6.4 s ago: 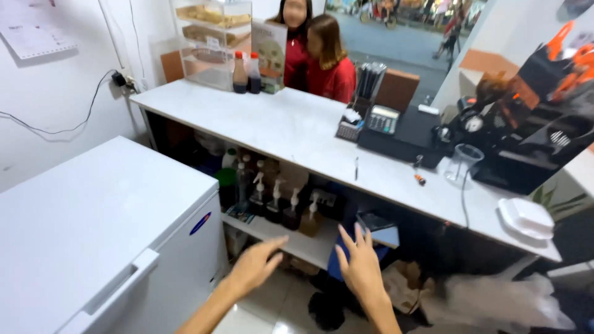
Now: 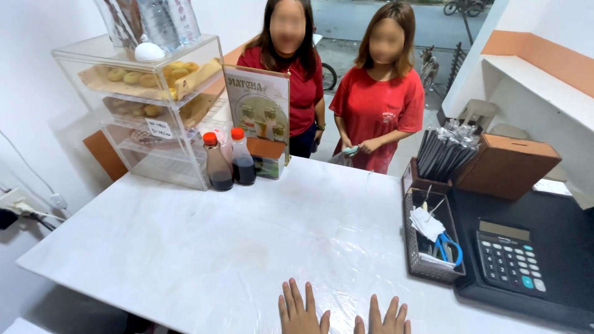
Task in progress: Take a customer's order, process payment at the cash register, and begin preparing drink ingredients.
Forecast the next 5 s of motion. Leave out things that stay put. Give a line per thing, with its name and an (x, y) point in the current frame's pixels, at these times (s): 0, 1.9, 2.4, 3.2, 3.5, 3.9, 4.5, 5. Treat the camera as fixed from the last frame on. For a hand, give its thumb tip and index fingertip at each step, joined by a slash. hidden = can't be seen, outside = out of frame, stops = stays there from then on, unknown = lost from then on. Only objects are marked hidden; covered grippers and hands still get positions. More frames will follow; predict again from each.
left hand: (327, 309)/(305, 284) (325, 302)/(305, 276) (318, 310)/(301, 282) outside/(306, 307) outside/(321, 317) outside/(322, 316) outside/(325, 310) (432, 273)/(435, 258)
right hand: (359, 321)/(375, 300) (331, 333)/(334, 311) (327, 333)/(330, 303) outside outside outside outside outside

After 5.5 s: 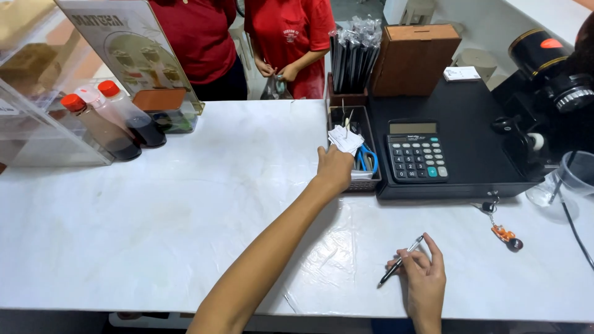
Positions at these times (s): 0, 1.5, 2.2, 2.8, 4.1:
small white paper slip: hidden (269, 261) (277, 269) (280, 270) (274, 264)
left hand: (341, 172)/(344, 171) (263, 269)/(264, 257) (273, 277)/(272, 264) (278, 281)/(275, 277) (271, 276)/(270, 273)
right hand: (405, 254)/(425, 238) (408, 252)/(430, 240) (407, 253)/(431, 238) (406, 258)/(431, 243) (424, 246)/(416, 262)

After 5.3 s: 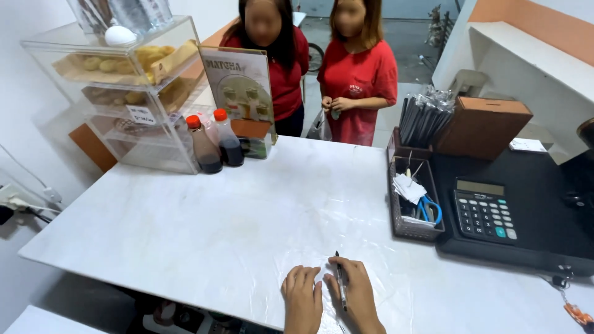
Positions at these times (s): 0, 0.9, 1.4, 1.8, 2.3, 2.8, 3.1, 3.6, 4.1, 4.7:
black and clear ballpoint pen: (341, 281) (356, 289) (374, 267) (342, 251) (335, 256) (337, 258) (343, 252) (347, 252) (346, 259) (369, 245)
small white paper slip: (323, 273) (327, 287) (327, 273) (314, 275) (309, 274) (311, 274) (313, 272) (318, 273) (317, 285) (332, 287)
left hand: (319, 285)/(316, 269) (315, 281)/(311, 268) (320, 285)/(316, 275) (322, 302)/(318, 286) (321, 296)/(318, 283) (320, 297)/(318, 283) (318, 298)/(316, 285) (319, 300)/(316, 289) (321, 300)/(319, 292) (319, 308)/(320, 296)
right hand: (328, 277)/(332, 261) (337, 275)/(340, 270) (363, 244)/(348, 247) (316, 252)/(325, 268) (311, 260)/(320, 270) (313, 261)/(324, 270) (318, 259)/(325, 268) (320, 246)/(321, 255) (322, 254)/(326, 272) (336, 237)/(344, 253)

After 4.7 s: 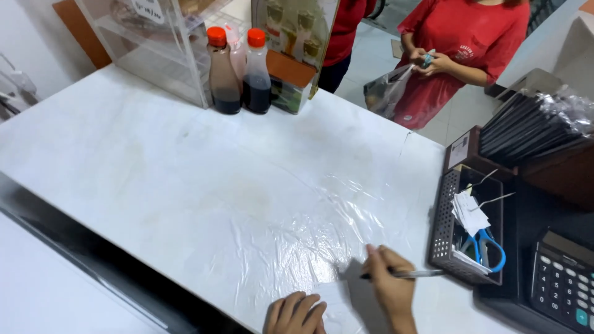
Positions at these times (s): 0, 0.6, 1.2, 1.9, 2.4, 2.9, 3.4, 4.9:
black and clear ballpoint pen: (402, 275) (379, 277) (305, 251) (304, 250) (305, 250) (303, 252) (311, 258) (313, 254)
small white paper slip: (338, 300) (300, 282) (276, 273) (275, 274) (286, 281) (287, 282) (288, 283) (280, 277)
left hand: (316, 319)/(320, 306) (289, 309)/(284, 289) (283, 303)/(281, 287) (282, 306)/(282, 286) (287, 308)/(287, 293) stops
right hand: (363, 248)/(366, 271) (339, 245)/(338, 261) (276, 253)/(290, 264) (277, 254)/(290, 266) (279, 256)/(294, 265) (270, 248)/(284, 263) (286, 241)/(286, 263) (286, 252)/(293, 268)

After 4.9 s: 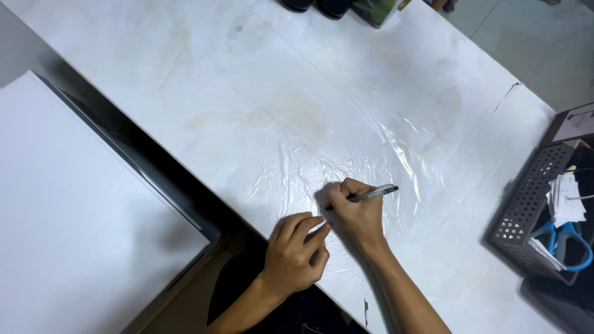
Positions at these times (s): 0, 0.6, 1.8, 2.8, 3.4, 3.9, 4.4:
black and clear ballpoint pen: (363, 197) (366, 197) (369, 197) (366, 193) (371, 188) (428, 206) (419, 239)
small white paper slip: (322, 212) (324, 214) (324, 207) (318, 205) (319, 205) (330, 220) (361, 214)
left hand: (322, 242)/(328, 224) (321, 242)/(326, 225) (322, 240)/(328, 220) (320, 239)/(327, 217) (319, 243)/(326, 220) (317, 244)/(326, 230) (344, 224)/(353, 200)
right hand: (332, 188)/(337, 206) (337, 187)/(342, 207) (335, 179)/(344, 201) (337, 181)/(346, 201) (339, 181)/(344, 199) (415, 170)/(391, 186) (418, 217)/(393, 212)

